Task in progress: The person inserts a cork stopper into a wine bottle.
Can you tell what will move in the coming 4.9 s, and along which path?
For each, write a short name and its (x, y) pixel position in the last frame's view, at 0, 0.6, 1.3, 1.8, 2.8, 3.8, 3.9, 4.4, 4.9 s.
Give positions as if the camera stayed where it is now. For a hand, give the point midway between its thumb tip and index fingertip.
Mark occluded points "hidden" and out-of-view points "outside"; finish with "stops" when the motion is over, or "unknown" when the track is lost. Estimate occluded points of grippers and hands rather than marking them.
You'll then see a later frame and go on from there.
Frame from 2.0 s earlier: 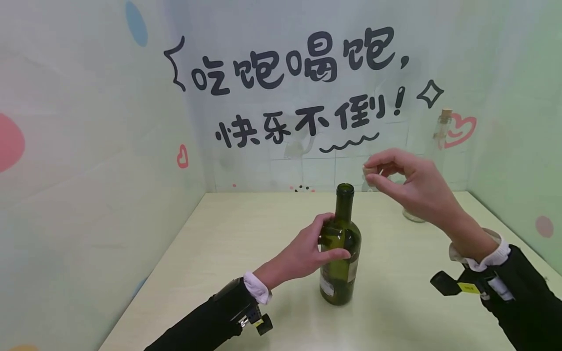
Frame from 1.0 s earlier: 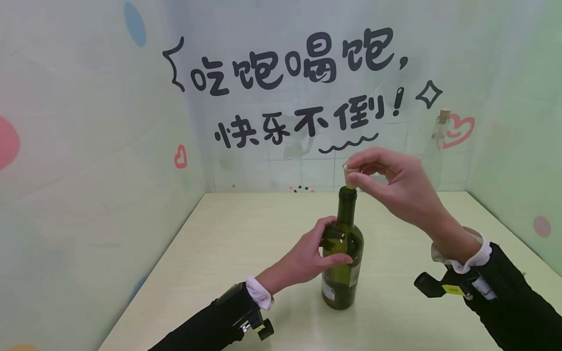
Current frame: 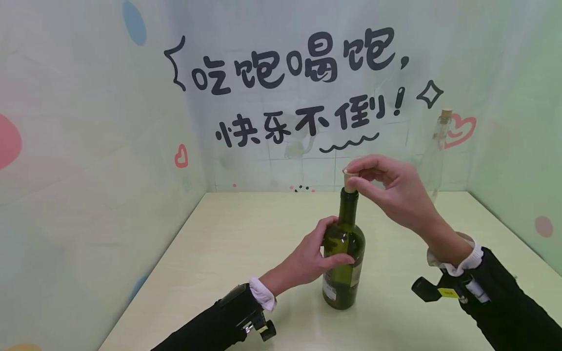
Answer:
right hand: (343, 179) (342, 180) (342, 183) (342, 183) (342, 182) (341, 179) (340, 180) (335, 198) (330, 222)

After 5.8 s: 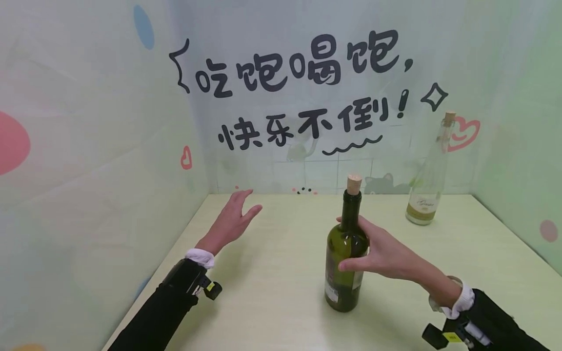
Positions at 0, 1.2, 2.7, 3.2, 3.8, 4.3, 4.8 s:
dark green wine bottle: (347, 257) (361, 251) (441, 233) (458, 226) (472, 215) (477, 207) (481, 199)
tan cork stopper: (354, 184) (371, 180) (470, 163) (488, 157) (504, 149) (510, 143) (512, 136)
left hand: (254, 198) (223, 198) (226, 200) (237, 199) (249, 201) unknown
right hand: (332, 237) (347, 236) (430, 216) (450, 210) (466, 200) (469, 193) (474, 184)

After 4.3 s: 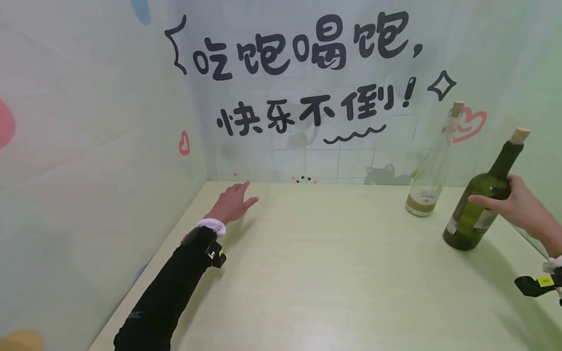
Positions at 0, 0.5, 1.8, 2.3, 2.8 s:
dark green wine bottle: (480, 202) (484, 193) (487, 186) stops
tan cork stopper: (520, 137) (522, 130) (523, 124) stops
right hand: (473, 188) (478, 178) (486, 173) (470, 186) (439, 193)

